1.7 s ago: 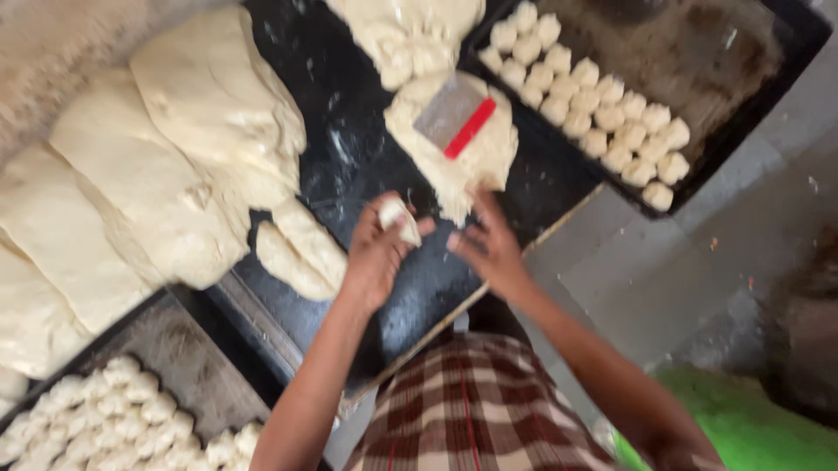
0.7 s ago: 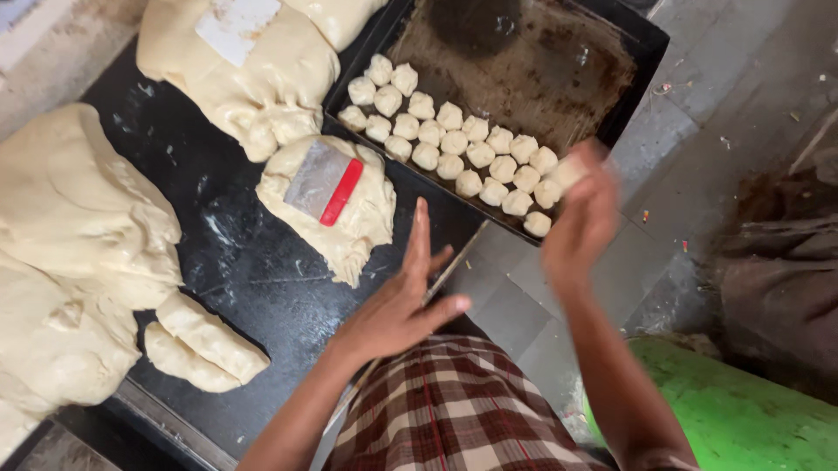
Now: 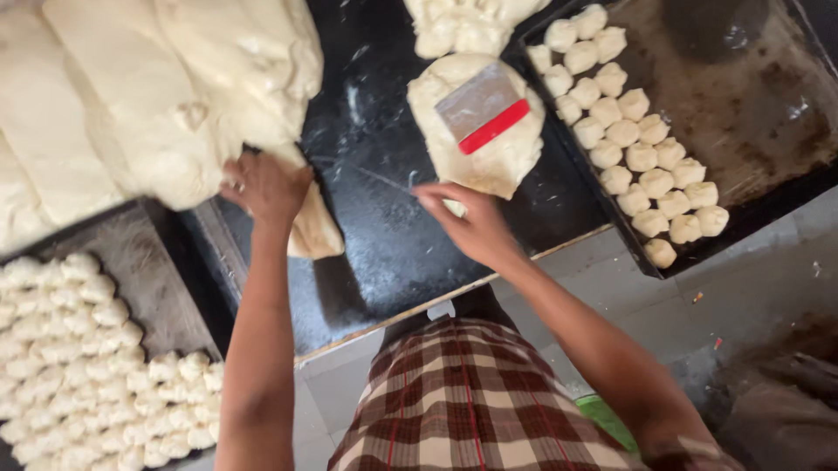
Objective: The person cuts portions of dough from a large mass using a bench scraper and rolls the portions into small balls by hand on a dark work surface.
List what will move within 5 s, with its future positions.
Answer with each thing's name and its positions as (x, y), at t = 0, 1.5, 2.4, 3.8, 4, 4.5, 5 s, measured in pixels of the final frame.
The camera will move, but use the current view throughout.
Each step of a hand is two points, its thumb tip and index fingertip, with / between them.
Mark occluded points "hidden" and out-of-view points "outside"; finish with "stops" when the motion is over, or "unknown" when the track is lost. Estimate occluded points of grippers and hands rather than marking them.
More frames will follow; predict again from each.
red-handled bench scraper: (482, 107) (482, 107) (471, 110) (497, 210) (498, 218) (492, 141) (446, 127)
long dough strip: (308, 216) (483, 234) (434, 233) hidden hidden hidden hidden
small dough piece: hidden hidden hidden (334, 194) (364, 198) (428, 205) (442, 210)
left hand: (309, 175)/(273, 168) (452, 258)/(436, 217) (353, 264)/(354, 239) (318, 203)/(326, 178) (353, 202)/(360, 182) (423, 225)/(414, 170) (439, 213)/(454, 192)
right hand: (427, 207)/(419, 194) (494, 244)/(543, 212) (459, 154)/(443, 125) (488, 208)/(510, 195) (495, 199)/(519, 186) (514, 152)/(560, 104) (449, 240)/(448, 226)

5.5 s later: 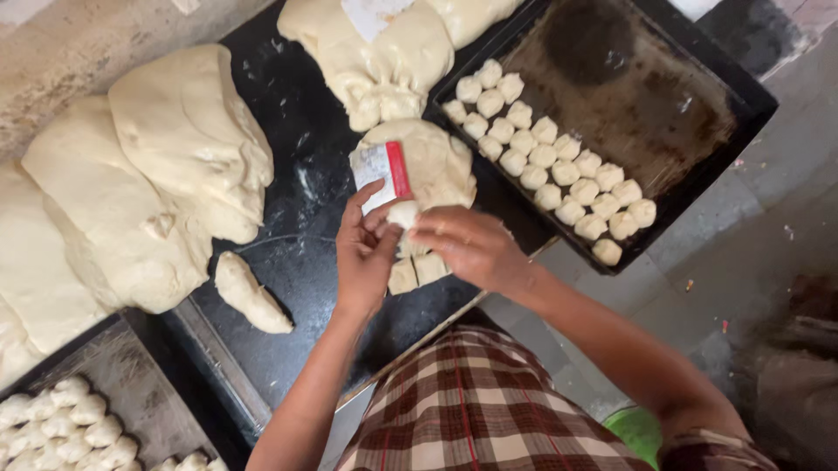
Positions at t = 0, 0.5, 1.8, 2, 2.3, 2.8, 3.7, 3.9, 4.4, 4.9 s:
small dough piece: (403, 217) (455, 224) (396, 253) (383, 264) (382, 270) (396, 247) (524, 86) stops
small dough piece: (364, 284) (364, 284) hidden hidden hidden hidden (403, 304) (405, 291) (346, 260) (348, 291)
left hand: (402, 223)/(391, 191) (458, 243)/(468, 189) (377, 258)/(386, 243) (392, 269)/(393, 241) (377, 275)/(391, 254) (391, 257)/(405, 228) (418, 300)/(400, 277) (412, 297)/(401, 282) (332, 256)/(335, 238) (317, 289)/(333, 273)
right hand: (427, 243)/(414, 235) (460, 231)/(448, 207) (399, 257)/(384, 232) (396, 274)/(383, 259) (392, 274)/(388, 256) (405, 266)/(394, 250) (549, 49)/(553, 41) (460, 135)/(453, 124) (396, 251)/(412, 245) (344, 323)/(341, 301)

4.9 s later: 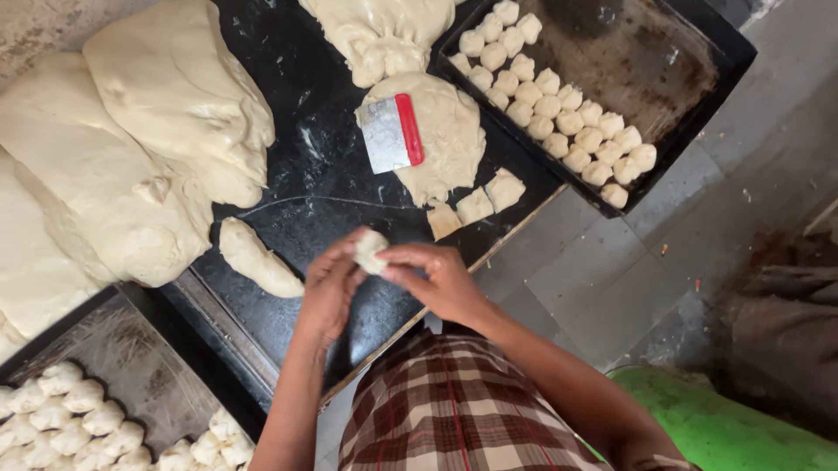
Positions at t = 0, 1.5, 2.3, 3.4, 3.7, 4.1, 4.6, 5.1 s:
small dough piece: (371, 251) (470, 179) (543, 68) stops
small dough piece: (444, 220) hidden (435, 213) (413, 243) (382, 254) (388, 240) (437, 217) (476, 184)
left hand: (350, 243)/(362, 227) (503, 180)/(503, 135) (429, 221)/(427, 210) (402, 250)/(407, 226) (381, 260)/(396, 230) (385, 254)/(381, 242) (423, 223)/(423, 203) (486, 198)/(506, 159)
right hand: (388, 270)/(383, 248) (515, 142)/(493, 113) (518, 125)/(503, 120) (431, 240)/(417, 227) (396, 262)/(379, 248) (397, 252)/(395, 236) (448, 216)/(443, 188) (498, 169)/(482, 135)

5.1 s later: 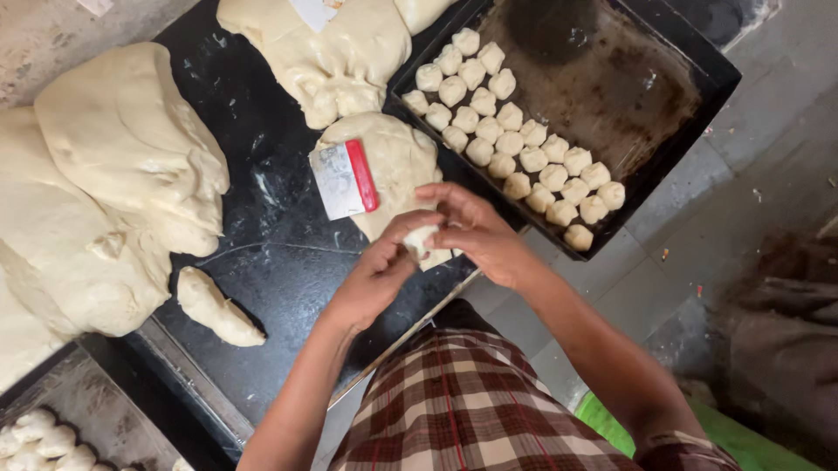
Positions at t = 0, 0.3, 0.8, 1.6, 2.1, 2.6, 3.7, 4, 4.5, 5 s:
small dough piece: (420, 239) (447, 238) (523, 94) stops
small dough piece: hidden hidden (429, 246) (380, 263) (320, 275) (320, 280) (438, 236) (473, 216) (544, 109) (544, 109)
small dough piece: (461, 230) (461, 230) (461, 230) (461, 230) (461, 230) (461, 230) hidden hidden (469, 226) (380, 271)
left hand: (420, 265)/(439, 225) (425, 212)/(429, 172) (422, 258)/(423, 242) (372, 284)/(386, 259) (313, 286)/(309, 275) (305, 300)/(309, 263) (435, 275)/(452, 225) (454, 226)/(421, 169) (388, 227)/(390, 210) (382, 288)/(367, 248)
right hand: (428, 239)/(416, 199) (452, 248)/(442, 228) (515, 115)/(507, 100) (392, 272)/(384, 238) (338, 309)/(330, 289) (328, 344)/(312, 324) (439, 251)/(427, 206) (492, 227)/(483, 190) (475, 220)/(471, 200) (397, 273)/(390, 253)

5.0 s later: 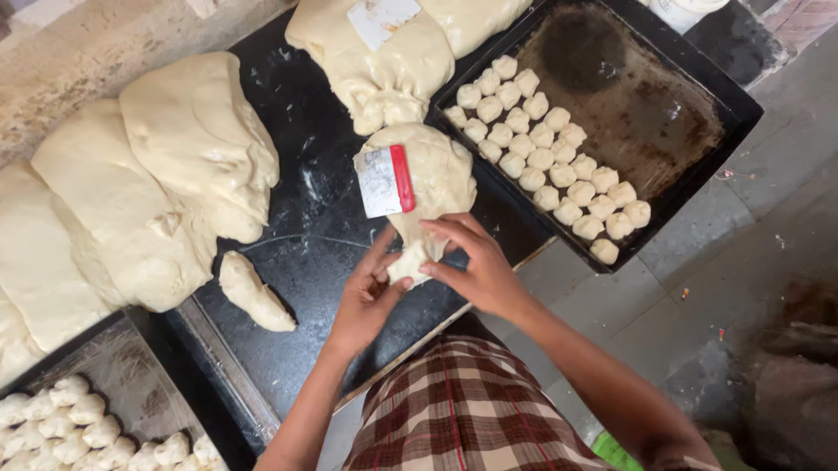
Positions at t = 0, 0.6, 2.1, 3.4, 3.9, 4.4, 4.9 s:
red-handled bench scraper: (385, 181) (385, 181) (385, 181) (385, 181) (385, 181) (379, 176) (357, 246)
short dough strip: (254, 293) (254, 293) (254, 293) (286, 296) (384, 267) (379, 277) (360, 286)
small dough piece: (410, 264) (367, 277) (506, 228) (591, 146) stops
left hand: (409, 282)/(398, 243) (352, 309)/(361, 286) (498, 240)/(462, 172) (271, 331)/(255, 277) (347, 308)/(336, 258) (329, 316)/(330, 296) (326, 319)/(319, 300)
right hand: (427, 266)/(423, 246) (367, 298)/(364, 266) (519, 217)/(519, 199) (314, 309)/(299, 280) (348, 328)/(365, 279) (370, 176)/(399, 129) (350, 251)/(361, 233)

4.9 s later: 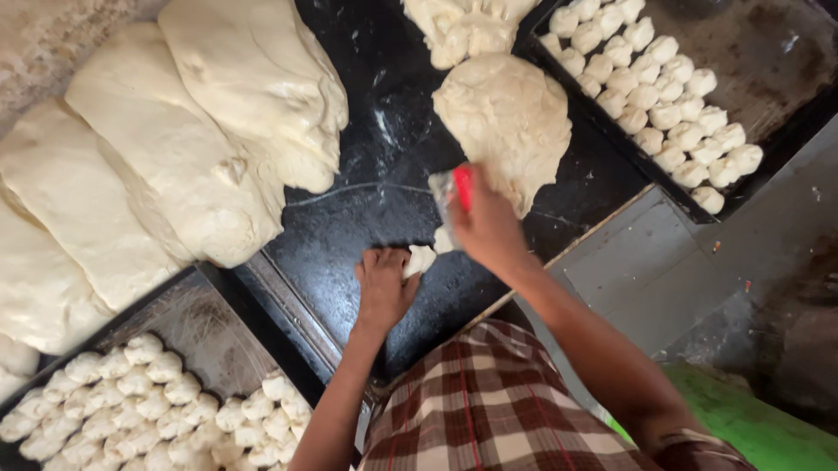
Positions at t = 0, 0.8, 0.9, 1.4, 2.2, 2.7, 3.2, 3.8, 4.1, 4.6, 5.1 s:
red-handled bench scraper: (452, 196) (503, 147) (506, 137) stops
small dough piece: (418, 260) (452, 213) (483, 224) (553, 165) (486, 113) (554, 136) (528, 126) (641, 167) (744, 100) stops
small dough piece: hidden (459, 235) (459, 235) (459, 235) (459, 235) (459, 235) (459, 235) (459, 235) (459, 235) (449, 228) (446, 195)
left hand: (414, 276)/(407, 256) (453, 239)/(450, 198) (474, 235)/(472, 185) (526, 189)/(548, 154) (488, 135)/(484, 109) (544, 154)/(536, 127) (528, 138)/(517, 110) (632, 156)/(598, 114) (659, 171)/(636, 96) (448, 252)/(450, 229) (445, 199)/(448, 179)
right hand: (454, 200)/(464, 180) (520, 161)/(567, 104) (497, 223)/(495, 189) (562, 183)/(570, 141) (595, 206)/(582, 180) (588, 179)/(589, 150) (588, 199)/(586, 155) (636, 195)/(646, 153) (763, 87)/(779, 58) (589, 163)/(584, 152) (511, 184)/(502, 176)

